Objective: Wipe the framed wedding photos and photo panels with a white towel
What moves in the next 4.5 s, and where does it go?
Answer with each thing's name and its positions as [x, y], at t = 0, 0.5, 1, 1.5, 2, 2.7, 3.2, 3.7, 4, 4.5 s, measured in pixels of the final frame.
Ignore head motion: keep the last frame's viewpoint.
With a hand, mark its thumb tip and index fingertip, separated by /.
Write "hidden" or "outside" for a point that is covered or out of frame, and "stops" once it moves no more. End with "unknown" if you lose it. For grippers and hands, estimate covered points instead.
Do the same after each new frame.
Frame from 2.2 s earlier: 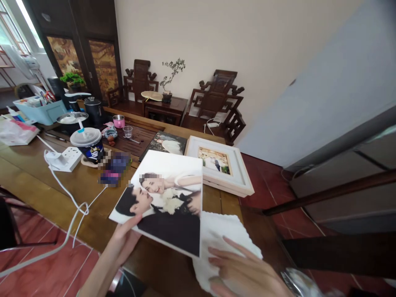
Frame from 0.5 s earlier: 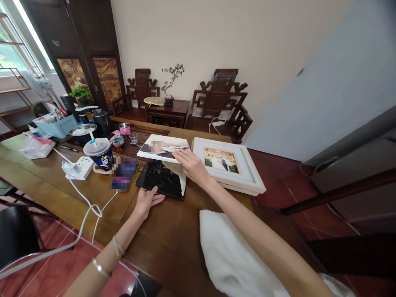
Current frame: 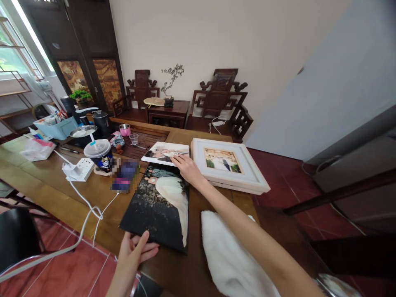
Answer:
black wedding photo panel: [159, 204] [157, 215] [156, 216] [155, 218] [155, 218] [155, 222] [155, 226] [176, 264] [192, 237] [196, 223]
white towel: [235, 256] [235, 256] [235, 256] [235, 256] [235, 256] [235, 256] [249, 254] [359, 279] [339, 261] [292, 232]
left hand: [152, 231]/[141, 223] [149, 250]/[135, 238] [145, 253]/[134, 247] [143, 257]/[132, 248] [144, 257]/[132, 254] unknown
right hand: [182, 165]/[171, 158] [180, 170]/[175, 159] [176, 169]/[176, 161] [168, 167]/[171, 158] [168, 168]/[171, 160] [235, 280]/[234, 274] [249, 283]/[228, 261] outside outside [307, 264]/[287, 255]

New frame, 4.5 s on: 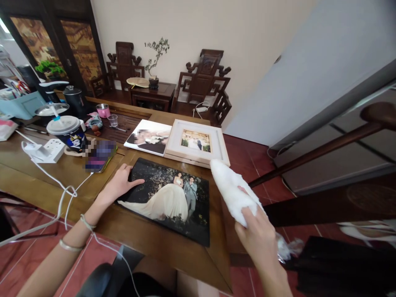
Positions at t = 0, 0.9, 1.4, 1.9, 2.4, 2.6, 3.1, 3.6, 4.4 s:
white towel: [236, 194] [203, 201] [204, 182] [202, 230] [203, 181] [206, 217] [205, 185] [204, 228] [197, 218]
left hand: [144, 179]/[135, 170] [144, 181]/[146, 168] [142, 180]/[146, 168] [142, 180]/[146, 168] [142, 181]/[145, 170] [142, 181]/[145, 170] [143, 182]/[145, 170] [144, 182]/[146, 170] [144, 175]/[145, 165]
right hand: [243, 216]/[230, 212] [206, 222]/[186, 218] [212, 204]/[192, 194] [215, 263]/[193, 260] [206, 202]/[188, 189] [213, 248]/[189, 236] [211, 208]/[191, 195] [213, 260]/[190, 252] [205, 248]/[181, 239]

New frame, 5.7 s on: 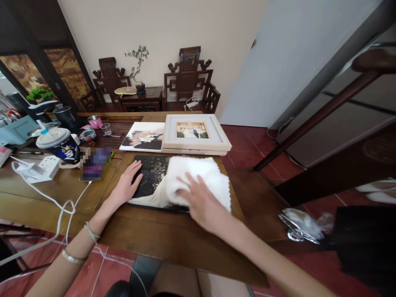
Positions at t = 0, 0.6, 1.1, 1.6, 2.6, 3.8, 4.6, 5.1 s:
white towel: [197, 181] [192, 165] [206, 209] [172, 173] [159, 195] [210, 212] [213, 214] [200, 165]
right hand: [197, 206]/[175, 196] [199, 179]/[178, 172] [226, 242]/[195, 237] [172, 194]/[153, 186] [159, 216]/[139, 214] [226, 239]/[200, 239] [230, 245]/[201, 244] [208, 182]/[184, 176]

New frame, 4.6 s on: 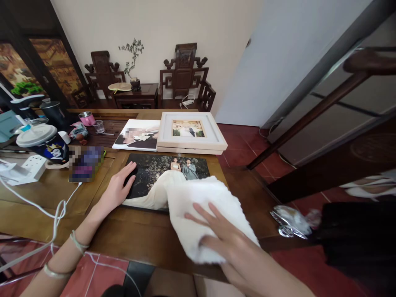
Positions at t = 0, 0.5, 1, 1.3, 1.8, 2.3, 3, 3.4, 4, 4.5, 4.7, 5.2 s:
white towel: [209, 216] [196, 165] [188, 190] [181, 167] [174, 173] [171, 215] [152, 195] [178, 172] [182, 164] [198, 182] [203, 193] [204, 168]
left hand: [136, 176]/[138, 164] [137, 176]/[139, 166] [137, 176]/[140, 166] [137, 176]/[140, 167] [136, 176]/[139, 167] [136, 176]/[138, 166] [121, 168]/[129, 158] [137, 177]/[141, 168] [137, 177]/[140, 169] [137, 182]/[141, 171] stops
right hand: [227, 249]/[197, 248] [204, 183]/[180, 177] [200, 218]/[172, 208] [177, 191]/[161, 182] [170, 196]/[154, 186] [171, 248]/[150, 237] [150, 227]/[132, 221] [171, 190]/[160, 183] [172, 168]/[164, 164] [197, 203]/[185, 200] [206, 219]/[193, 216] [202, 184]/[194, 181]

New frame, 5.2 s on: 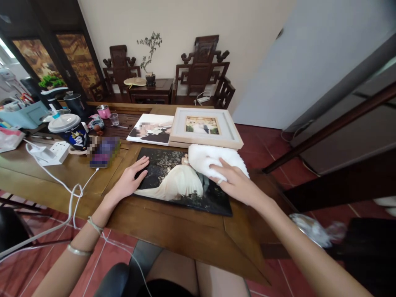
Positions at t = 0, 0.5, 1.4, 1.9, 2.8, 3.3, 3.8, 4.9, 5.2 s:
white towel: [217, 163] [215, 176] [212, 171] [218, 206] [213, 211] [204, 159] [192, 192] [184, 162] [175, 197]
right hand: [213, 178]/[205, 176] [219, 195]/[206, 191] [216, 188]/[202, 186] [230, 237]/[204, 225] [222, 245]/[199, 235] [199, 175]/[186, 169] [193, 222]/[174, 211] [174, 177]/[163, 167] [171, 226]/[152, 214]

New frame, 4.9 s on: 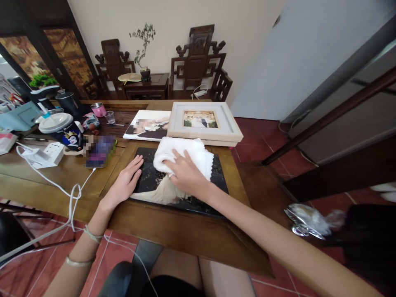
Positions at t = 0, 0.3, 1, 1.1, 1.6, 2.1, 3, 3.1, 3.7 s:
white towel: [183, 158] [175, 195] [161, 190] [168, 197] [166, 150] [208, 156] [215, 157] stops
left hand: [143, 171]/[146, 160] [141, 170]/[147, 160] [130, 162]/[139, 150] [135, 164]/[143, 154] [146, 172]/[148, 160] stops
right hand: [173, 174]/[161, 164] [172, 225]/[152, 213] [163, 220]/[144, 216] [175, 229]/[152, 223] [151, 156]/[145, 153] [196, 159]/[189, 155] [207, 164]/[199, 160] [208, 167]/[198, 164] [211, 173]/[201, 170]

